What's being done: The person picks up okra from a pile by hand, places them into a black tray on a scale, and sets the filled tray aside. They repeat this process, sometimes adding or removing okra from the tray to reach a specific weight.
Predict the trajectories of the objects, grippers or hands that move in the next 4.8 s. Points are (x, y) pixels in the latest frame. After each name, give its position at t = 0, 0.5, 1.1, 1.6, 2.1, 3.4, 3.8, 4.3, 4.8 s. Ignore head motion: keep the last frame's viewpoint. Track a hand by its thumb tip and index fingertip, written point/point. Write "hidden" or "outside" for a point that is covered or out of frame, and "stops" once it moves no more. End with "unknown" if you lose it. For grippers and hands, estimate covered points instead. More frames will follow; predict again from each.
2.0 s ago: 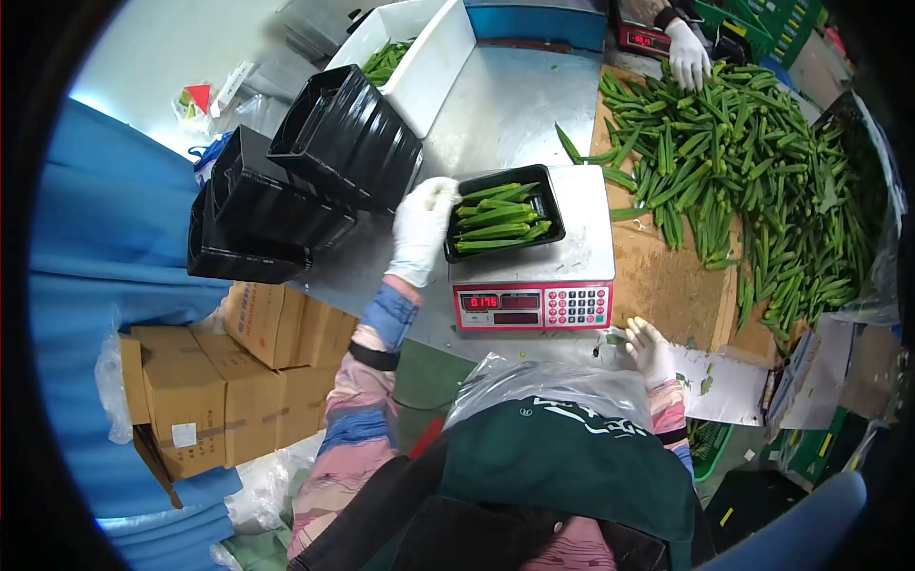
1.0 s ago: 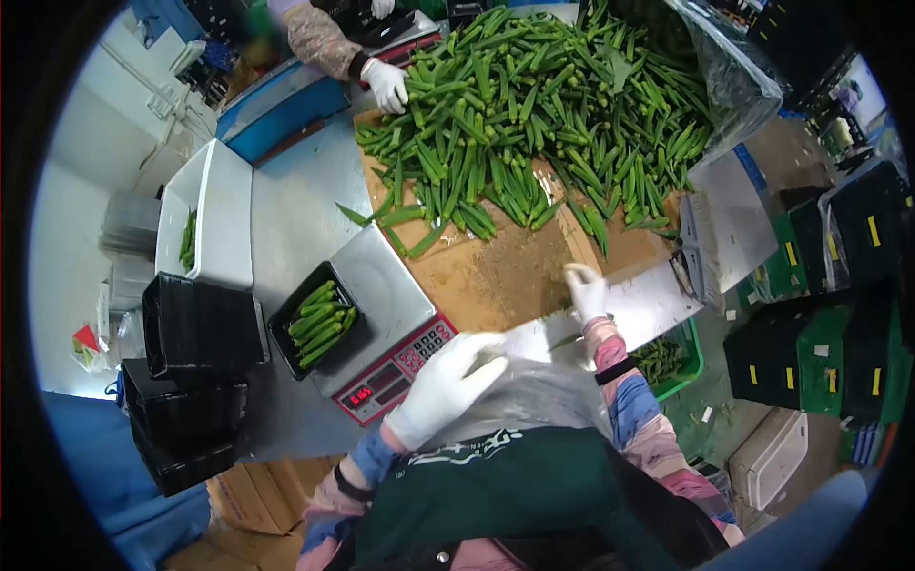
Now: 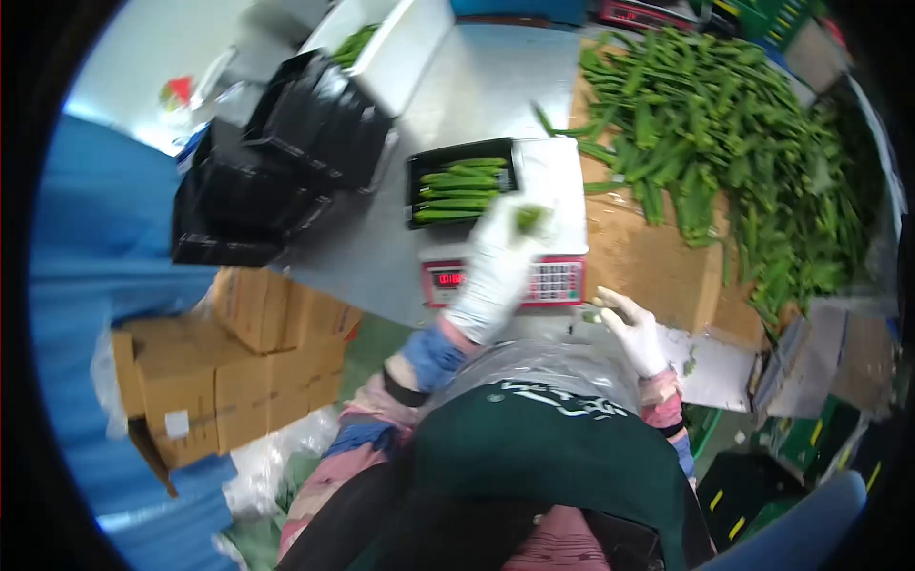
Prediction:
black plastic tray: (462, 183) (462, 183) (463, 186) (489, 102) (479, 75) stops
black plastic tray: hidden hidden hidden hidden (298, 100) (499, 190) stops
gray hand brush: (779, 360) (779, 360) (779, 360) (779, 360) (779, 360) (782, 359) (796, 351) (792, 361) (792, 361)
left hand: (548, 227)/(542, 206) (415, 185)/(407, 160) (406, 193)/(406, 183) (444, 112)/(444, 114) (313, 61)/(302, 50) (591, 193)/(595, 165) (698, 195)/(706, 173) (763, 182)/(759, 139) (720, 242)/(728, 217)
right hand: (601, 312)/(599, 292) (645, 312)/(641, 302) (609, 303)/(610, 293) (615, 309)/(619, 302) (608, 318)/(613, 311) (755, 375)/(781, 377) (784, 371)/(803, 367) (762, 179)/(776, 187) (719, 247)/(732, 212)

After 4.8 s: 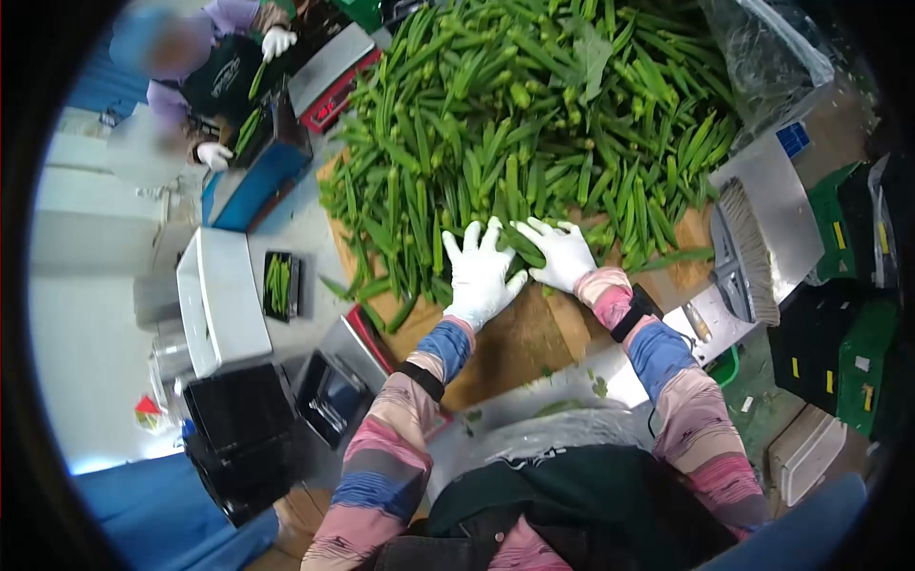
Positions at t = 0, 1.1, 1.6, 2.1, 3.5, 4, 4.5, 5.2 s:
okra pod: hidden (519, 325) (664, 401) hidden hidden hidden hidden hidden
bunch of okra pods: hidden (537, 400) (537, 400) (535, 401) (453, 389) (461, 387) (484, 378) (535, 328)
bunch of okra pods: hidden hidden hidden hidden hidden (589, 363) (617, 318) (570, 329)
okra pod: hidden (617, 363) (617, 363) (623, 354) (676, 405) hidden hidden hidden
left hand: (522, 276)/(512, 240) (453, 399)/(451, 394) (476, 404)/(474, 396) (529, 402)/(532, 388) (474, 399)/(469, 390) (471, 401)/(456, 387) (488, 383)/(480, 368) (519, 328)/(532, 313)
right hand: (532, 273)/(518, 225) (531, 350)/(531, 332) (667, 374)/(669, 365) (627, 359)/(634, 337) (678, 394)/(678, 382) (599, 381)/(602, 365) (612, 341)/(621, 318) (576, 353)/(584, 326)

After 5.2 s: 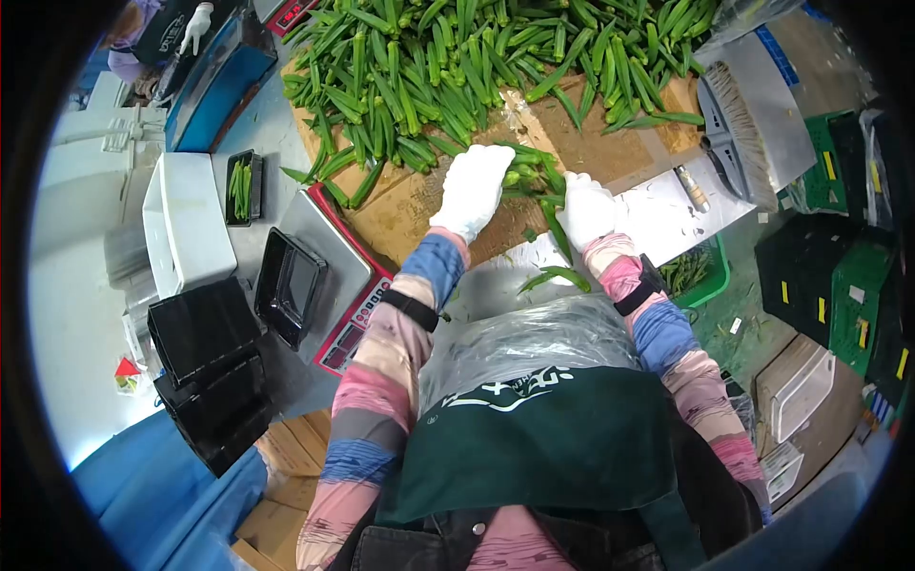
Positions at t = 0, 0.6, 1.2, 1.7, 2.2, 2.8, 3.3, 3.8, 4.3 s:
bunch of okra pods: (515, 174) (515, 190) (461, 184) (496, 220) (329, 275) (252, 312) (256, 321) (295, 283) (290, 290)
bunch of okra pods: (555, 183) (541, 210) (548, 208) (542, 217) (359, 270) (273, 303) hidden hidden hidden
okra pod: hidden hidden hidden hidden hidden hidden (258, 305) (707, 244) (548, 250)
left hand: (497, 176)/(511, 155) (500, 196)/(505, 176) (484, 195)/(479, 184) (480, 209)/(506, 198) (313, 290)/(327, 265) (235, 321)/(243, 304) (236, 348)/(250, 319) (297, 303)/(266, 280) (241, 341)/(230, 327)
right hand: (563, 209)/(569, 180) (542, 235)/(554, 199) (544, 226)/(556, 198) (533, 209)/(523, 201) (349, 277)/(342, 263) (263, 300)/(267, 294) (271, 293)/(274, 272) (705, 271)/(704, 258) (552, 272)/(544, 268)

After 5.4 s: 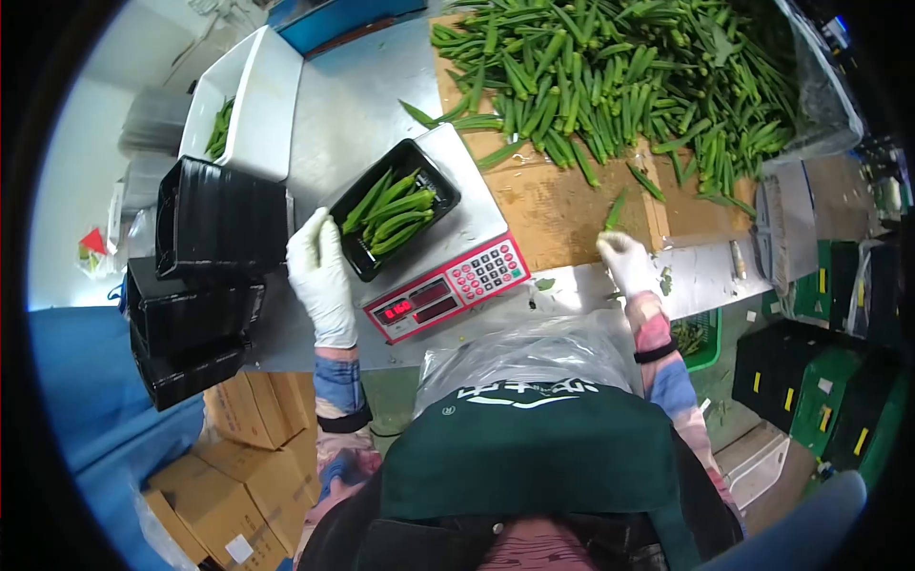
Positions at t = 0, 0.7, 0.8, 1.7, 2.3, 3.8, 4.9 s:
black plastic tray: (390, 208) (390, 208) (390, 208) (366, 145) (331, 100) stops
bunch of okra pods: (395, 214) (395, 214) (395, 214) (366, 146) (331, 101) stops
okra pod: (615, 211) (531, 244) (501, 275) hidden hidden hidden hidden
bunch of okra pods: hidden hidden hidden hidden hidden (556, 100) (594, 116)
left hand: (330, 226)/(324, 213) (427, 264)/(420, 237) (478, 274)/(478, 248) (325, 180)/(332, 182) (256, 116)/(227, 104) (403, 229)/(393, 208) (556, 96)/(532, 83)
right hand: (598, 243)/(601, 237) (544, 246)/(535, 240) (510, 276)/(499, 270) (553, 253)/(546, 244) (551, 251)/(547, 245) (563, 106)/(570, 102) (628, 112)/(651, 110)

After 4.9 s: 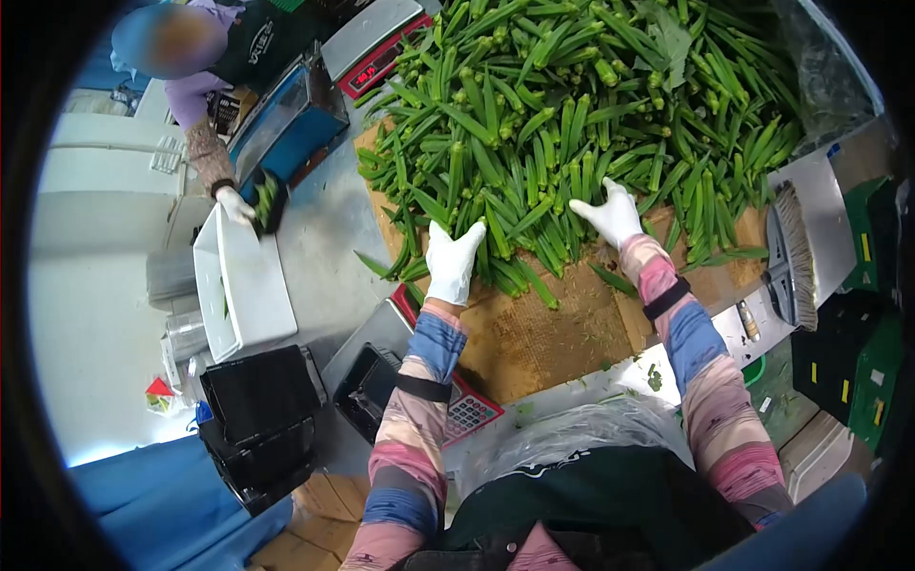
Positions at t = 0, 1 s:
bunch of okra pods: (532, 228) (546, 215)
left hand: (479, 226)/(455, 212) (537, 211)/(519, 201)
right hand: (572, 204)/(608, 176) (550, 205)/(555, 192)

